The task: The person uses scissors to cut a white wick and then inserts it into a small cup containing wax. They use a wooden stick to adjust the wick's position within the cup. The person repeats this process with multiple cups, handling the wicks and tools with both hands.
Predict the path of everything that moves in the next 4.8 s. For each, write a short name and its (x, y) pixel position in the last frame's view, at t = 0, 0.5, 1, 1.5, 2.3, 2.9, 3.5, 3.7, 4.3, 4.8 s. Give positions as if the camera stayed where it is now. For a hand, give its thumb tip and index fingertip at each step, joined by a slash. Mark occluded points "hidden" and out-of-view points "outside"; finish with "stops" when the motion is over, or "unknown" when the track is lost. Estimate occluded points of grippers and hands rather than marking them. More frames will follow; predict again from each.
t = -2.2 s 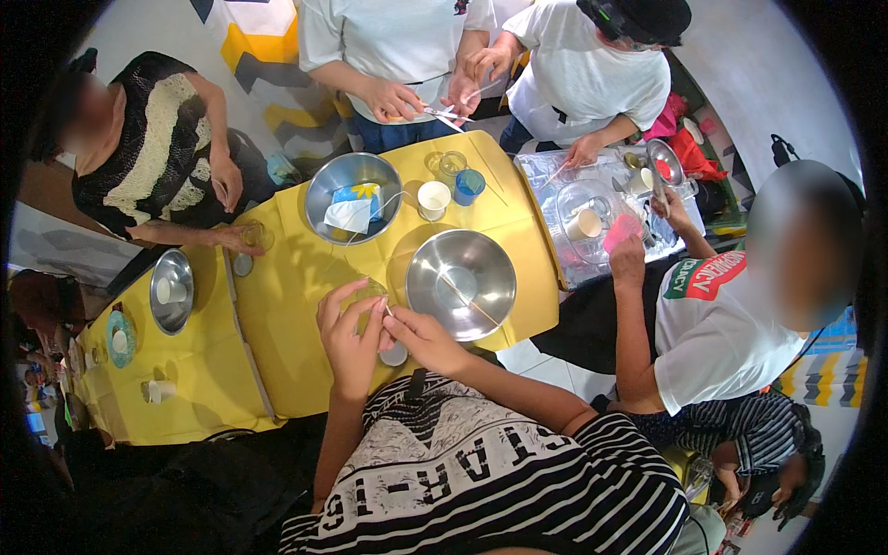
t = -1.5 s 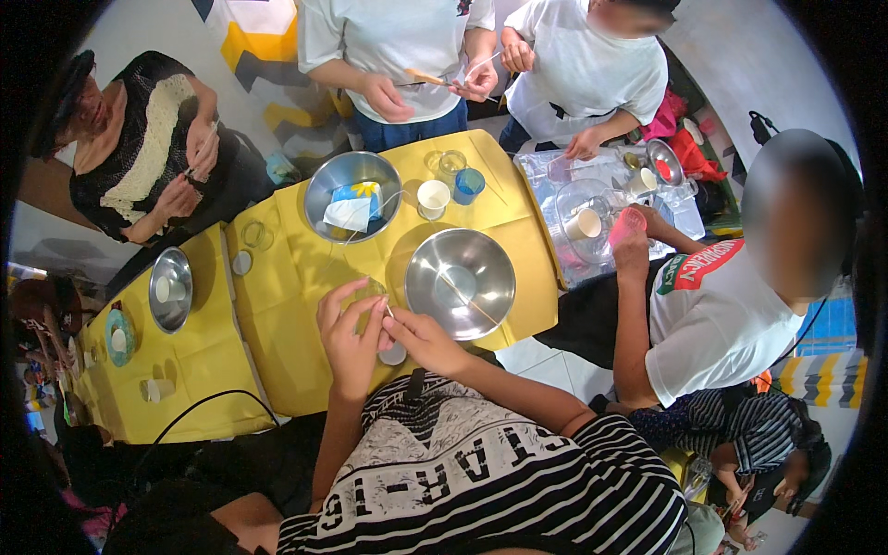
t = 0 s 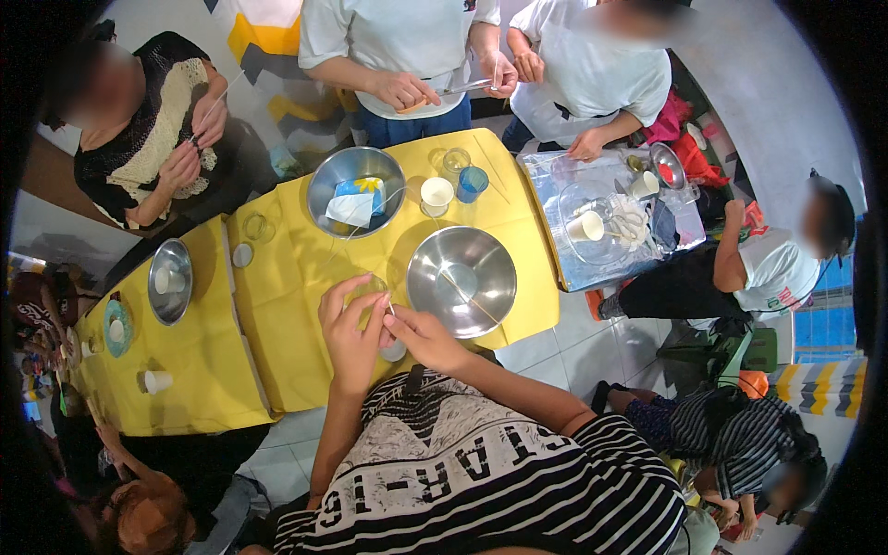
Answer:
right hand: (386, 321)/(377, 321) (390, 326)/(381, 327) (393, 325)/(386, 329) (394, 324)/(390, 332) (391, 320)/(382, 327) (379, 329)/(372, 337) stops

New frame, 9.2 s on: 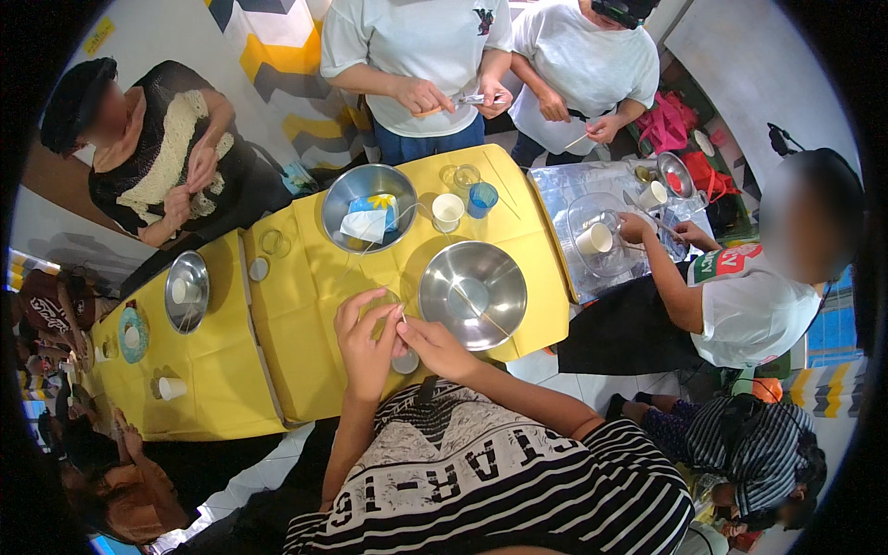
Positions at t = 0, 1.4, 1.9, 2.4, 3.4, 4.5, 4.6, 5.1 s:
orange-handled scissors: (458, 103) (458, 103) (458, 103) (458, 103) (458, 103) (458, 103) (458, 103) (518, 158)
right hand: (399, 328)/(391, 337) (400, 324)/(396, 340) (400, 327)/(394, 338) (402, 327)/(395, 337) (398, 321)/(392, 324) (524, 233)/(528, 225) (524, 232)/(527, 225) (515, 240)/(519, 237)

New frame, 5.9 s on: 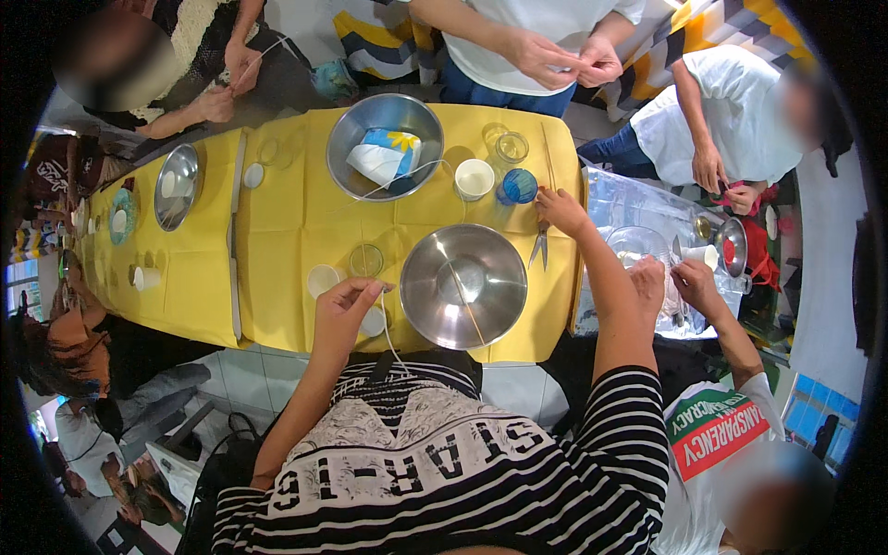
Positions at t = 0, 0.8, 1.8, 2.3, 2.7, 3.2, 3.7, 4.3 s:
white candle wick with metal tab: (387, 333) (395, 321) (280, 346) (297, 358) (309, 397) (311, 367) (330, 352) (359, 328)
orange-handled scissors: (541, 232) (577, 226) (450, 222) (450, 270) (474, 255) (463, 272) (451, 267) (444, 268)
left hand: (375, 286)/(381, 290) (386, 277)/(396, 272) (242, 304)/(258, 294) (261, 314)/(273, 304) (271, 349)/(287, 339) (275, 322)/(294, 315) (284, 313)/(300, 309) (301, 300)/(316, 293)
right hand: (544, 215)/(538, 206) (596, 236)/(597, 222) (436, 356)/(369, 305) (384, 387)/(374, 340) (439, 347)/(437, 336) (448, 358)/(459, 338) (443, 349)/(455, 333) (428, 351)/(449, 328)

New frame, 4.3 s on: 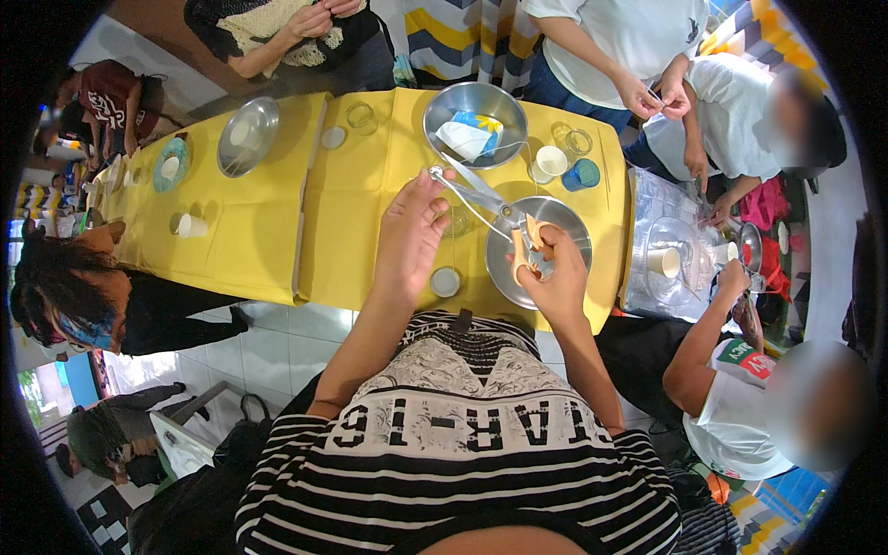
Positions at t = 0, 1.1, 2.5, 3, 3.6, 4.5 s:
white candle wick with metal tab: (475, 212) (473, 186) (469, 192) (461, 178) (471, 209) (458, 236)
orange-handled scissors: (508, 214) (494, 217) (485, 236) (481, 250) (488, 275) (478, 279)
left hand: (423, 178)/(435, 177) (410, 181)/(421, 175) (417, 178)/(430, 168) (456, 204)/(430, 153) (428, 196)/(464, 186) (388, 226)/(402, 206)
right hand: (516, 261)/(539, 235) (508, 268)/(523, 241) (500, 289)/(506, 264) (486, 311)/(486, 297) (491, 340)/(487, 319) (479, 351)/(493, 306)

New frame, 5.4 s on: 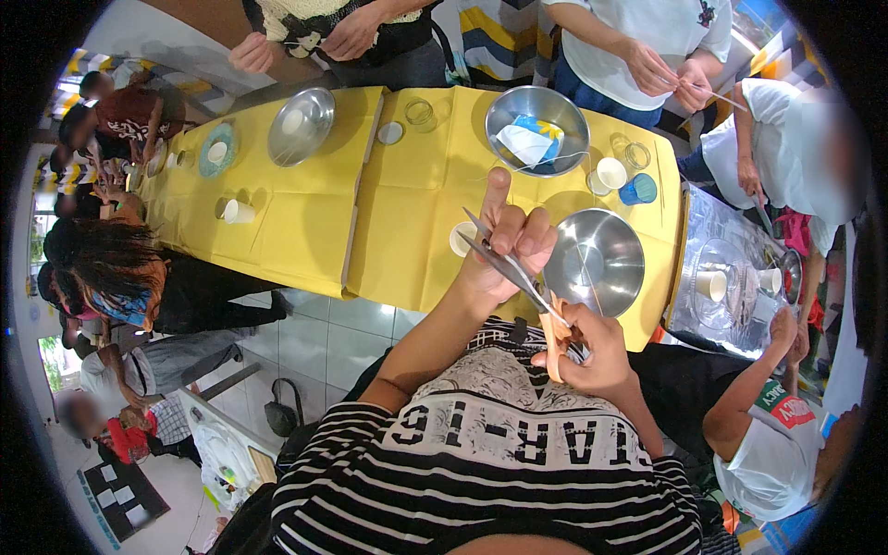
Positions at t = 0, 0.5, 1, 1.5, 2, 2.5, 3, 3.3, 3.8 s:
white candle wick with metal tab: (524, 277) (524, 278) (527, 270) (526, 272) (526, 276) (528, 277) (559, 260) (558, 261) (562, 253)
orange-handled scissors: (534, 293) (534, 294) (536, 289) (532, 290) (531, 293) (531, 293) (562, 269) stops
left hand: (460, 258)/(494, 165) (463, 252)/(497, 168) (474, 241)/(497, 163) (474, 229)/(488, 174) (468, 237)/(487, 176) (467, 227)/(490, 176) (492, 256)/(526, 177) (502, 238)/(525, 205) (514, 215)/(533, 193)
right hand: (542, 355)/(553, 320) (531, 357)/(551, 321) (536, 352)/(553, 308) (532, 356)/(547, 306) (535, 352)/(550, 316) (546, 344)/(554, 320) (574, 325)/(589, 291) (566, 329)/(586, 299) (568, 321)/(582, 290)

